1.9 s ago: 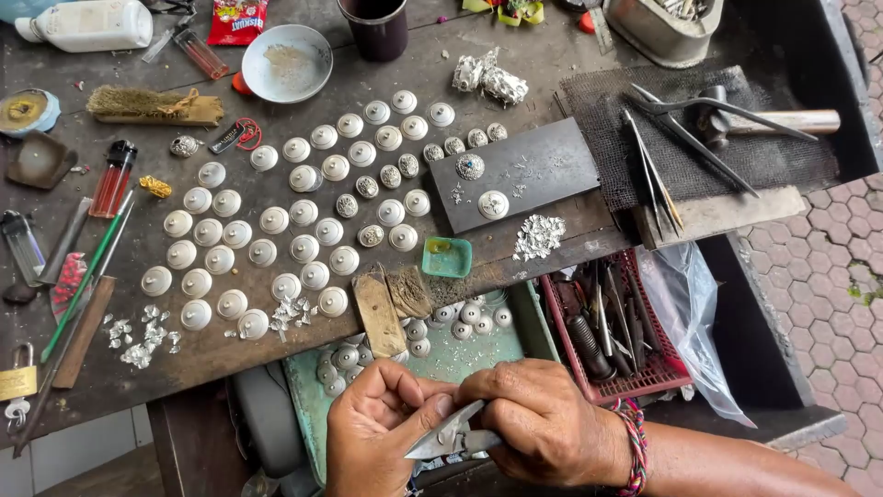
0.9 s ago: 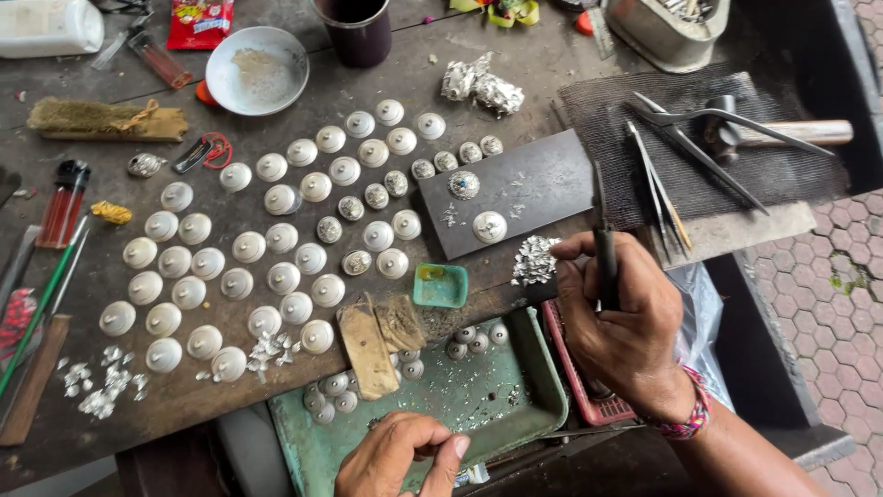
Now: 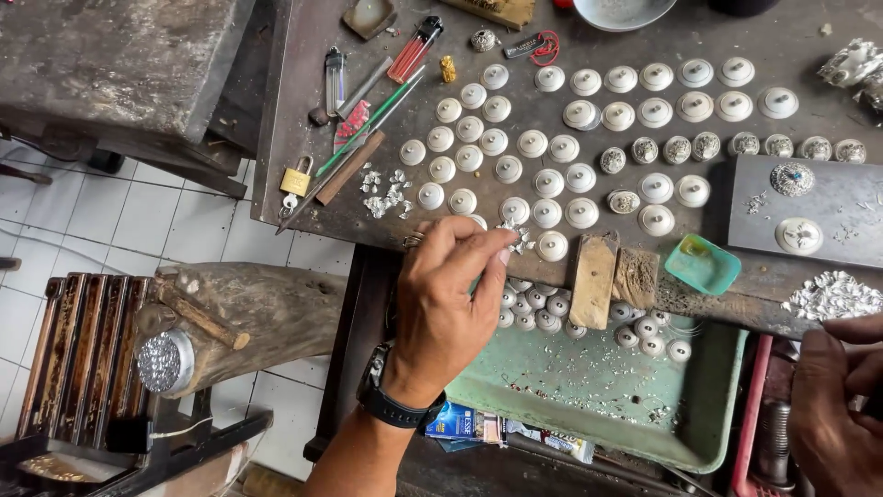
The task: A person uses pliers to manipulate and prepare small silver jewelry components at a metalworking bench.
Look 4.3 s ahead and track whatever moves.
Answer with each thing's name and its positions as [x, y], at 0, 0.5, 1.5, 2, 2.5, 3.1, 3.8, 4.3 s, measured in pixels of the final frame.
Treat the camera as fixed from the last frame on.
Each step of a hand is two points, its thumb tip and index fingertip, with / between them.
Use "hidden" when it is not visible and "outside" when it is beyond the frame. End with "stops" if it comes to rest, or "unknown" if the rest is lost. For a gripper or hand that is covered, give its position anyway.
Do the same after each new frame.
gray-handled metal cutting pliers: [875, 393] [877, 381] outside outside [857, 354] [700, 449] [708, 443] [703, 435]
tiny silver leaf-shaped piece: hidden hidden hidden hidden hidden [634, 427] [640, 429] [639, 410]
left hand: [496, 252]/[513, 235] [514, 256]/[524, 247] [516, 259]/[528, 261] [496, 269]/[520, 260] [513, 278]/[525, 280] [636, 416]/[635, 413] [637, 418]/[637, 412] [635, 413]/[632, 407]
right hand: [820, 329]/[826, 340] [809, 329]/[823, 335] [797, 332]/[820, 331] [789, 337]/[814, 328] [785, 333]/[818, 393] [641, 432]/[684, 455] [654, 417]/[668, 451] [655, 412]/[684, 450]

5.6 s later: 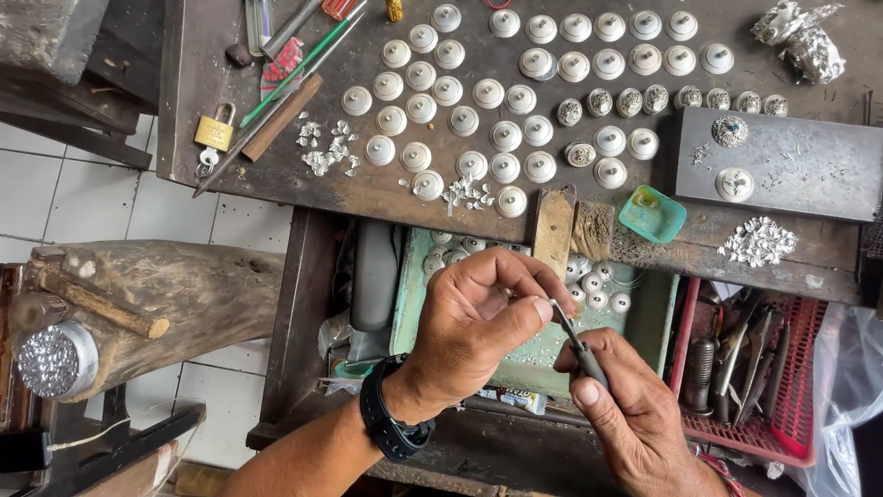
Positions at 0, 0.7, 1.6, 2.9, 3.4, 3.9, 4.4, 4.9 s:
gray-handled metal cutting pliers: [586, 359] [586, 357] [673, 333] [671, 361] [596, 364] [595, 363] [595, 362] [605, 362]
tiny silver leaf-shaped piece: [552, 302] [553, 302] [616, 347] hidden [555, 309] stops
left hand: [550, 306]/[535, 311] [552, 305]/[539, 311] [586, 356]/[579, 360] [581, 334]/[588, 334] [548, 309]/[541, 314] stops
right hand: [586, 385]/[562, 380] [583, 381]/[572, 388] [629, 347]/[656, 375] [614, 371]/[624, 382] [598, 387]/[565, 385] [595, 388]/[564, 383] [592, 384]/[572, 389] [601, 382]/[614, 402]

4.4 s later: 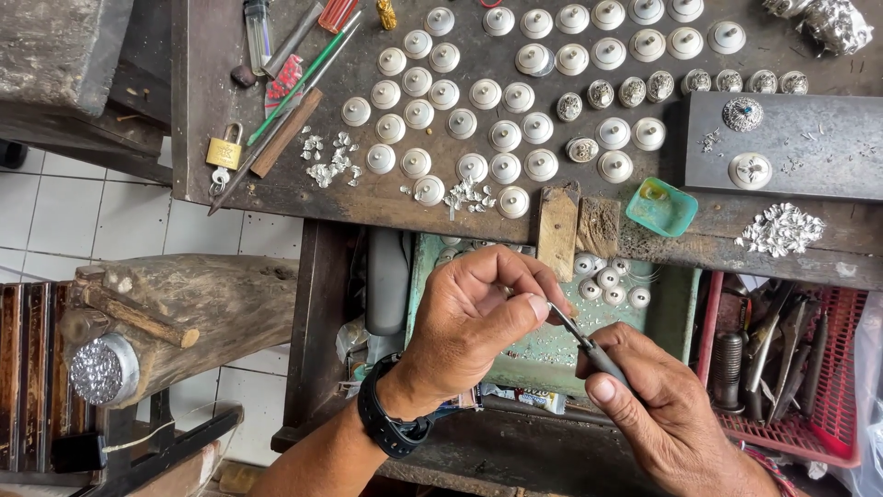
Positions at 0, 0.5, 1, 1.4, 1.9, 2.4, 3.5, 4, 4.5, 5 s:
gray-handled metal cutting pliers: [600, 358] [611, 356] [690, 393] [687, 381] [646, 359] [591, 357] [593, 360] [698, 382] [687, 376] [620, 363]
tiny silver leaf-shaped piece: [549, 305] [549, 304] [625, 364] [626, 367] [581, 332] [549, 300] [553, 301] [617, 357] [617, 359] [568, 318]
left hand: [543, 302]/[534, 310] [541, 299]/[536, 309] [620, 362]/[610, 368] [618, 366]/[610, 371] [575, 332]/[566, 343] [545, 307]/[537, 315] [549, 305]/[540, 317] [606, 354]/[601, 359] [611, 356]/[607, 355] [561, 318]/[560, 322]
right hand: [595, 380]/[578, 385] [606, 377]/[623, 398] [636, 375]/[693, 400] [640, 371]/[665, 371] [620, 382]/[628, 397] [590, 385]/[570, 392] [584, 382]/[579, 387] [624, 369]/[674, 383] [628, 367]/[662, 384] [610, 391]/[589, 388]

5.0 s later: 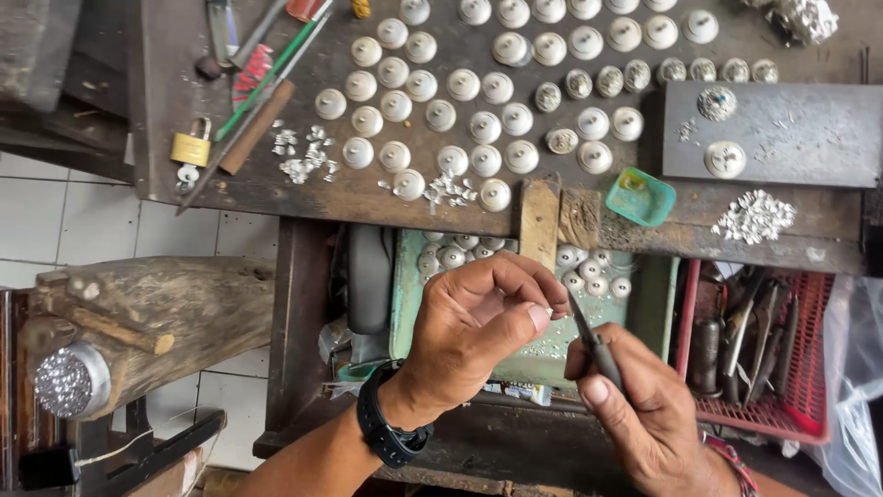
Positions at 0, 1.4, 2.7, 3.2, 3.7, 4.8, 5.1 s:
gray-handled metal cutting pliers: [602, 355] [621, 353] [719, 486] [705, 490] [554, 435] [578, 364] [578, 360]
left hand: [543, 312]/[542, 316] [553, 310]/[554, 318] [788, 234]/[782, 246] [764, 252]/[774, 241] [392, 204]/[405, 195] [443, 208]/[455, 183] [446, 212]/[468, 194]
right hand: [592, 384]/[572, 381] [615, 377]/[604, 378] outside/[733, 490] outside/[722, 495] [557, 464]/[588, 452] [567, 383]/[589, 377] [572, 364]/[586, 364]

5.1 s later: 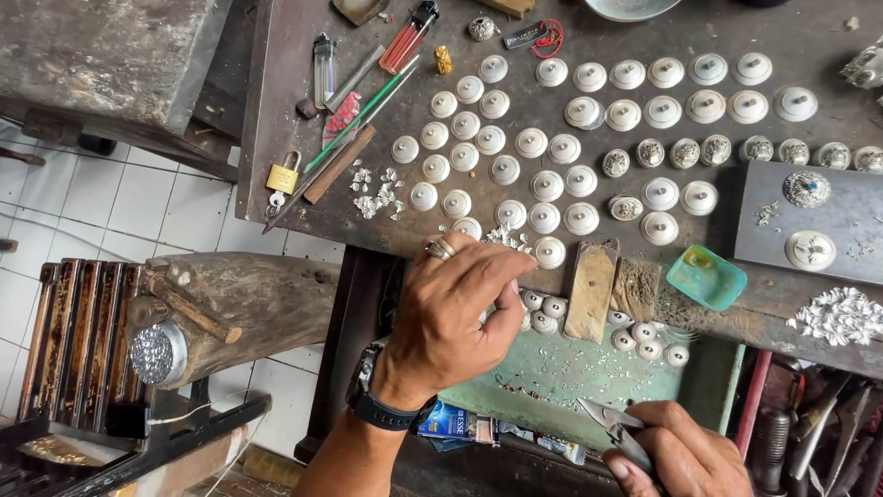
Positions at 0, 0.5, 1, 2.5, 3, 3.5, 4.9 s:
gray-handled metal cutting pliers: [625, 438] [627, 435] [689, 420] [770, 474] [751, 479] [757, 467] [631, 441]
tiny silver leaf-shaped piece: hidden hidden hidden [663, 426] [664, 424] [652, 431] [588, 385]
left hand: [506, 277]/[530, 266] [517, 285]/[523, 288] [514, 272]/[517, 273] [643, 413]/[668, 423] [657, 424]/[659, 423] [643, 429]/[643, 431] [584, 389]/[573, 393]
right hand: [618, 442]/[634, 443] [613, 451]/[637, 454] [674, 441]/[686, 433] [664, 440]/[745, 488] [677, 435]/[743, 461] [667, 443]/[730, 492] [626, 472]/[597, 458]

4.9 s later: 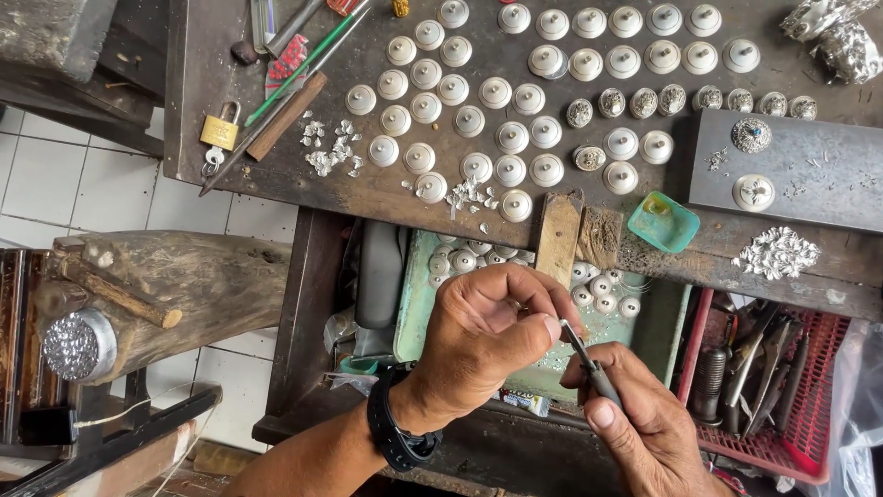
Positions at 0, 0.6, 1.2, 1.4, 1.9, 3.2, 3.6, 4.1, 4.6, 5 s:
gray-handled metal cutting pliers: [599, 377] [598, 376] [599, 374] [634, 378] [680, 353] [599, 375] [599, 374] [600, 375] [679, 398] [700, 404]
tiny silver leaf-shaped piece: [563, 322] [561, 321] [564, 319] [571, 329] [623, 354] [558, 319] [557, 321] [557, 323] [598, 356] [622, 378]
left hand: [558, 326]/[549, 330] [558, 324]/[547, 331] [560, 321]/[549, 328] [565, 343]/[565, 344] [588, 373]/[583, 372] [550, 320]/[544, 325] [554, 318]/[541, 324] [552, 319]/[540, 325] [596, 354]/[590, 359] [614, 381]/[611, 383]
right hand: [597, 404]/[566, 398] [594, 403]/[575, 398] [595, 402]/[577, 402] [617, 395]/[608, 399] [628, 359]/[666, 399] [599, 402]/[579, 414] [598, 402]/[570, 401] [594, 395]/[596, 410] [611, 394]/[659, 422] [633, 388]/[657, 394]

